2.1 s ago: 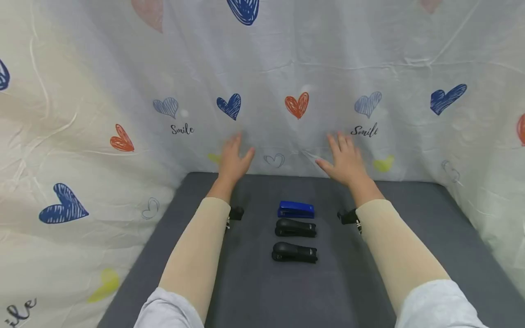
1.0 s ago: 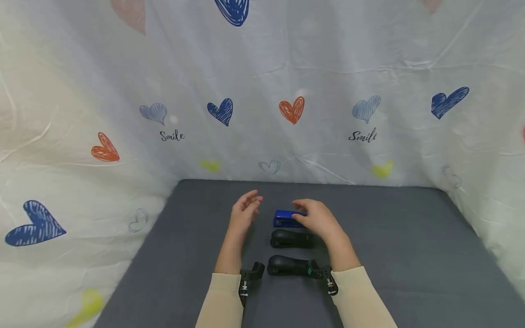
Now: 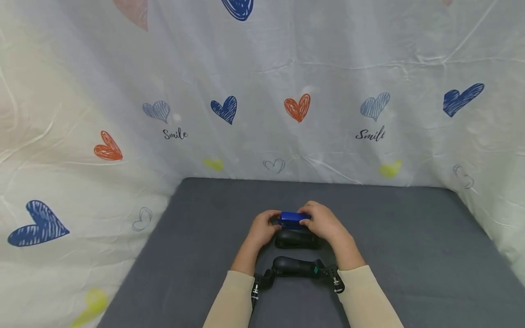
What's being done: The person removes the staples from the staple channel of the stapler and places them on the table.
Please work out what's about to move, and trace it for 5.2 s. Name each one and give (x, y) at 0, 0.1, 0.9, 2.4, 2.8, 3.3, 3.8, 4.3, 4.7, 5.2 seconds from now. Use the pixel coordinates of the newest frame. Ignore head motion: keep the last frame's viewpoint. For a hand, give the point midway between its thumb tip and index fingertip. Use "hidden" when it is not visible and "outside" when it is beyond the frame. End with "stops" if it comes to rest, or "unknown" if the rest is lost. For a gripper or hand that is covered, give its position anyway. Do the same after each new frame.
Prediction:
blue stapler: (294, 219) (294, 219) (299, 218) (312, 223) (311, 224) (303, 225) (301, 225) (300, 225) (300, 225) (306, 222)
silver staple strip: hidden hidden (299, 219) (299, 219) (299, 219) (299, 219) (298, 218) (297, 218) (298, 218) (307, 206)
right hand: (296, 219) (297, 218) (304, 215) (334, 214) (326, 201) (302, 217) (302, 221) (298, 215) (298, 214) (311, 206)

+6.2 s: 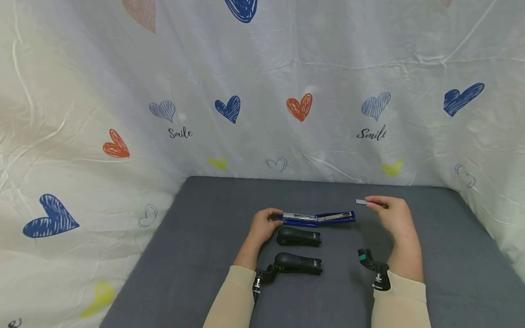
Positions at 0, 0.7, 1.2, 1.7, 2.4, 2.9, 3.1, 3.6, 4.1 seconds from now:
blue stapler: (313, 220) (314, 220) (314, 220) (314, 220) (312, 221) (305, 221) (298, 222) (292, 221) (292, 221)
silver staple strip: (362, 202) (359, 225) stops
right hand: (366, 201) (364, 223) (362, 224) (363, 209) (328, 199) (300, 206) (293, 213) (292, 221) (291, 216)

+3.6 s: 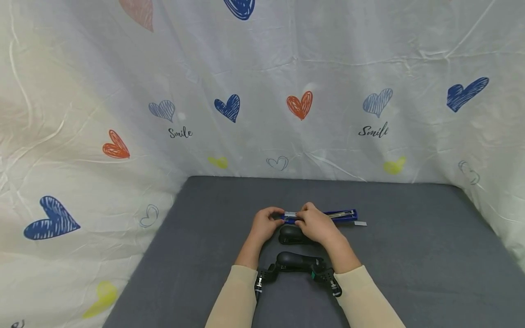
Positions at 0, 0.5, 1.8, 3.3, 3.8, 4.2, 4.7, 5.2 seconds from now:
blue stapler: (294, 220) (294, 220) (310, 219) (315, 219) stops
silver staple strip: (290, 214) (289, 213) (299, 203) (372, 205) (376, 218) (376, 222) stops
right hand: (294, 220) (292, 215) (302, 202) (376, 202) (381, 217) (382, 222) stops

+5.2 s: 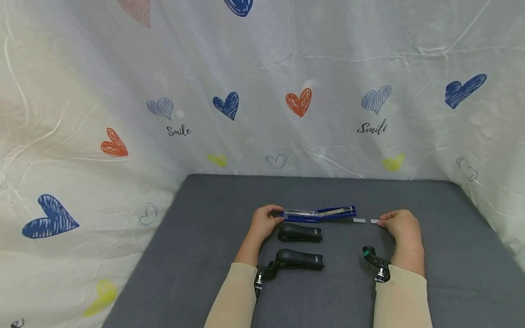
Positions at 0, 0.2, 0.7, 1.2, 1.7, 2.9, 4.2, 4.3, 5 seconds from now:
black stapler: (299, 233) (299, 233) (299, 233) (288, 233) (287, 229) (311, 236) (301, 237) stops
left hand: (282, 214) (282, 214) (275, 217) (285, 238) stops
right hand: (380, 222) (377, 212) (350, 199) (289, 226) (282, 230) (339, 227) (303, 236) (302, 235) (298, 229)

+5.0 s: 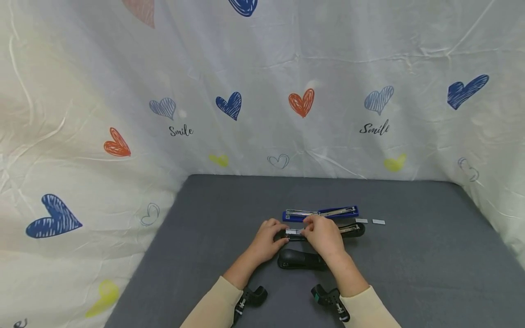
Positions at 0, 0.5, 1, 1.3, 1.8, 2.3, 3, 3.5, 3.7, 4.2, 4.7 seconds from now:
black stapler: (302, 238) (310, 236) (315, 236) stops
silver staple strip: (301, 231) (306, 227) (316, 221) (328, 218) (342, 215) (368, 220) (367, 238) stops
right hand: (301, 229) (307, 227) (320, 220) (330, 217) (345, 214) (370, 220) (371, 237) (370, 236) (370, 230) (364, 206) (322, 213)

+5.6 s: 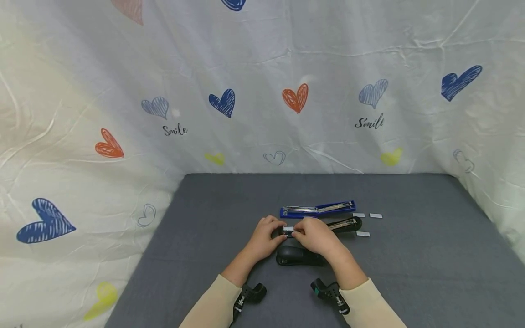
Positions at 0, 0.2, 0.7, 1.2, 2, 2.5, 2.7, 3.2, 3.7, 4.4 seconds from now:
black stapler: (290, 233) (290, 234) (290, 235) (290, 235) (312, 232) stops
silver staple strip: (289, 228) (289, 228) (287, 227) (286, 227) (301, 214) (328, 207) (338, 207) (369, 211) (379, 226) (379, 232)
right hand: (290, 234) (290, 233) (287, 228) (284, 226) (304, 216) (332, 210) (341, 209) (371, 212) (383, 226) (384, 231)

